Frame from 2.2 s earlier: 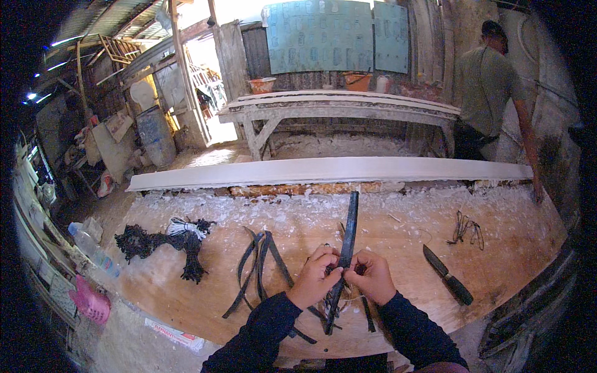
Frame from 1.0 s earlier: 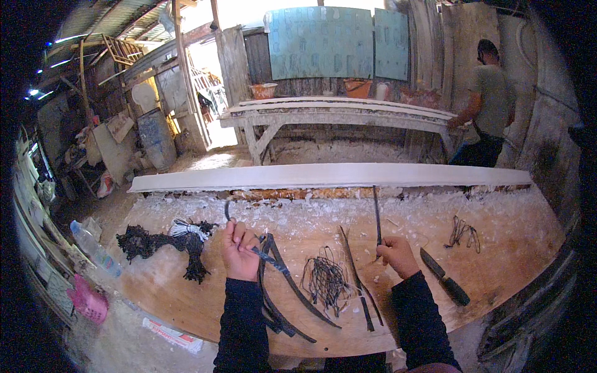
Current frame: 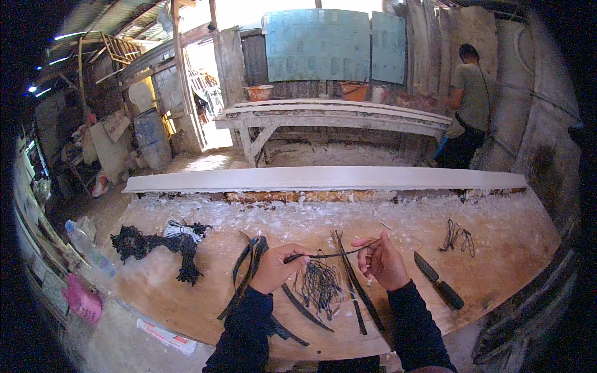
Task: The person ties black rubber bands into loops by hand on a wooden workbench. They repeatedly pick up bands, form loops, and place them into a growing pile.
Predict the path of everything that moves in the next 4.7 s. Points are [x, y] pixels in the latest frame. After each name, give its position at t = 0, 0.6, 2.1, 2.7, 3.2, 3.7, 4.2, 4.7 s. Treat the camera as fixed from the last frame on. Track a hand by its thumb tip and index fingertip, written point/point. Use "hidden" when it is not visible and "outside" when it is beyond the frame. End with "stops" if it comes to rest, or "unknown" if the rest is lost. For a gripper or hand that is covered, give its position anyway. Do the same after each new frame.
black rubber band strip: [331, 255] [324, 246] [303, 247] [310, 245] [316, 245] [306, 246] [298, 255] [300, 252]
left hand: [307, 259]/[309, 255] [285, 244]/[291, 236] [320, 262]/[322, 257] [326, 264]/[329, 261] [334, 271]/[339, 262] [326, 263]/[334, 260] [327, 266]/[333, 263] [329, 269]/[328, 269]
right hand: [387, 229]/[356, 245] [360, 250]/[357, 248] [336, 270]/[335, 268] [339, 269]/[342, 267] [337, 272]/[340, 269] [334, 275]/[336, 267] [338, 272]/[340, 270] [334, 274]/[333, 273]

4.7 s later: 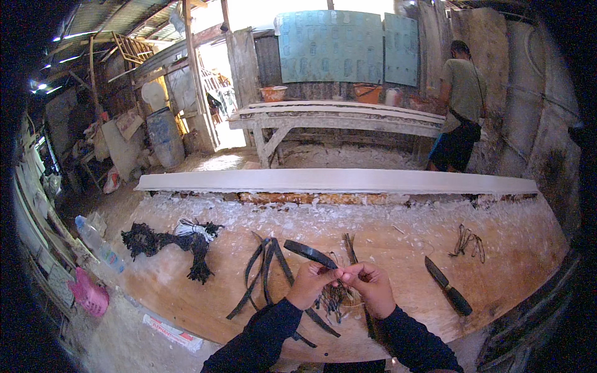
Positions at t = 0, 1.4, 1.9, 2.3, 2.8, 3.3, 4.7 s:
black rubber band strip: [312, 254] [327, 251] [328, 247] [322, 267] [337, 249] [367, 259] [366, 260]
left hand: [341, 271]/[339, 272] [342, 275]/[343, 278] [343, 272]/[343, 278] [347, 277]/[348, 275] [342, 276]/[341, 281] [341, 286]/[345, 284] [344, 273]/[343, 279]
right hand: [345, 277]/[345, 276] [350, 277]/[348, 276] [349, 276]/[346, 270] [355, 271]/[352, 272] [352, 287]/[353, 284] [349, 293]/[342, 284] [357, 277]/[355, 273]

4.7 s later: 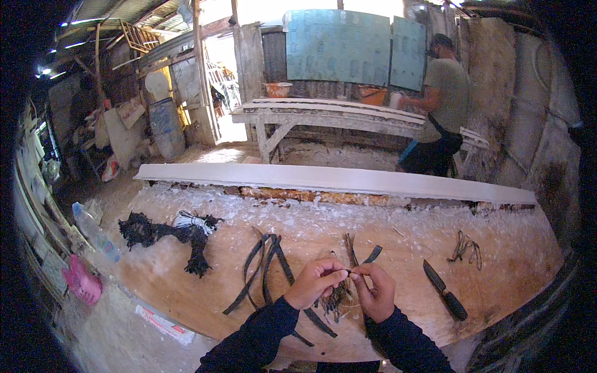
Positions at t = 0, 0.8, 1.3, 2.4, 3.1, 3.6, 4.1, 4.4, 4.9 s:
black rubber band strip: [368, 260] [362, 248] [368, 260] [364, 260] [355, 265] [367, 259] [356, 266] [351, 276] [348, 272]
left hand: [344, 273]/[343, 279] [332, 266]/[338, 268] [341, 271]/[338, 274] [347, 279]/[345, 277] [347, 280]/[345, 274] [345, 276]/[343, 269] [345, 274]/[343, 270] stops
right hand: [358, 277]/[356, 273] [348, 288]/[345, 282] [350, 283]/[352, 279] [355, 277]/[357, 276] [354, 271]/[354, 272] stops

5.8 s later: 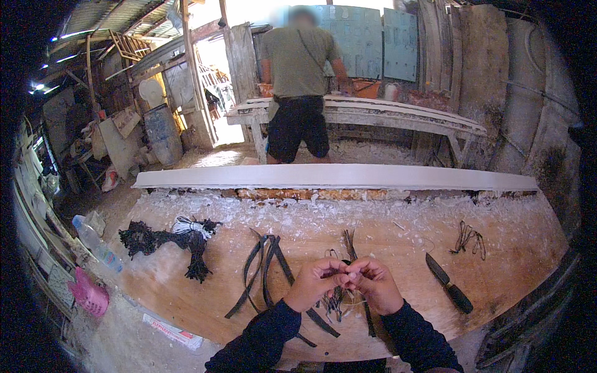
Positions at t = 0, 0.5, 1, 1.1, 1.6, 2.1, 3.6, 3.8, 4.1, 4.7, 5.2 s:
black rubber band strip: [347, 266] [347, 266] [344, 272] [346, 269] [343, 271] [344, 269] [344, 257] [342, 262] [344, 257] [346, 260] [327, 266]
left hand: [347, 276]/[349, 272] [345, 275]/[345, 272] [337, 266]/[337, 265] [337, 267]/[338, 265] [338, 275]/[341, 271] [333, 276]/[337, 273] [331, 262]/[330, 253] [329, 260]/[327, 258] [334, 264]/[330, 265] [332, 265]/[327, 265] [320, 256]/[318, 254]
right hand: [352, 274]/[351, 272] [351, 276]/[350, 273] [350, 274]/[348, 266] [352, 273]/[353, 259] [346, 275]/[350, 264] [346, 281]/[358, 280] [366, 263]/[360, 254] [363, 272]/[356, 264] [358, 267]/[359, 259] [367, 263]/[365, 259] [353, 290]/[344, 288]

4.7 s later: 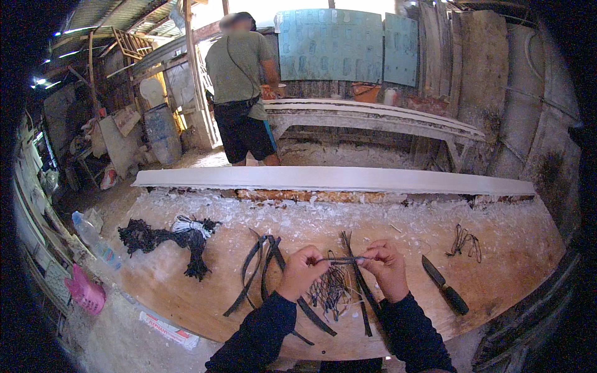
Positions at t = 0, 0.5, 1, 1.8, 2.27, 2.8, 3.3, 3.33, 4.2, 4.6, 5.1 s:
black rubber band strip: [343, 260] [325, 266] [343, 265] [326, 266] [334, 271] [360, 276] [323, 264] [322, 264] [362, 271] [328, 262] [327, 268]
left hand: [330, 265]/[325, 266] [318, 257]/[316, 254] [337, 267]/[333, 266] [315, 254]/[311, 252] [320, 259]/[321, 261] [356, 296]/[346, 292] [312, 254]/[311, 250] [312, 255]/[312, 251] [356, 297]/[345, 293] [320, 254]/[316, 254] [323, 258]/[325, 256]
right hand: [364, 264]/[362, 260] [350, 289]/[342, 287] [356, 278]/[359, 273] [344, 285]/[341, 282] [347, 301]/[344, 297] [363, 258]/[365, 253] [335, 291]/[333, 283] [335, 294]/[330, 285] [365, 253]/[369, 252] [347, 278]/[344, 274] [336, 296]/[333, 289]

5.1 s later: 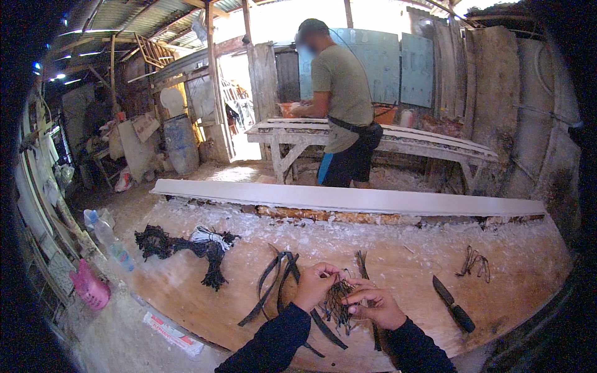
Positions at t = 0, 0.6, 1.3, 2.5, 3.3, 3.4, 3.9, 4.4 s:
black rubber band strip: [342, 284] [363, 284] [331, 278] [333, 279] [332, 278] [332, 278] [336, 278] [355, 276]
left hand: [339, 275]/[340, 274] [355, 296]/[353, 292] [323, 265]/[321, 263] [334, 266]/[329, 268] [335, 265]/[331, 266] [335, 266]/[331, 266] [332, 272]/[333, 271] [345, 283]/[342, 282]
right hand: [350, 311]/[347, 304] [370, 285]/[376, 285] [342, 294]/[342, 289] [345, 298]/[343, 294] [340, 299]/[339, 294] [341, 299]/[340, 295] [346, 288]/[350, 287] [364, 272]/[367, 270]

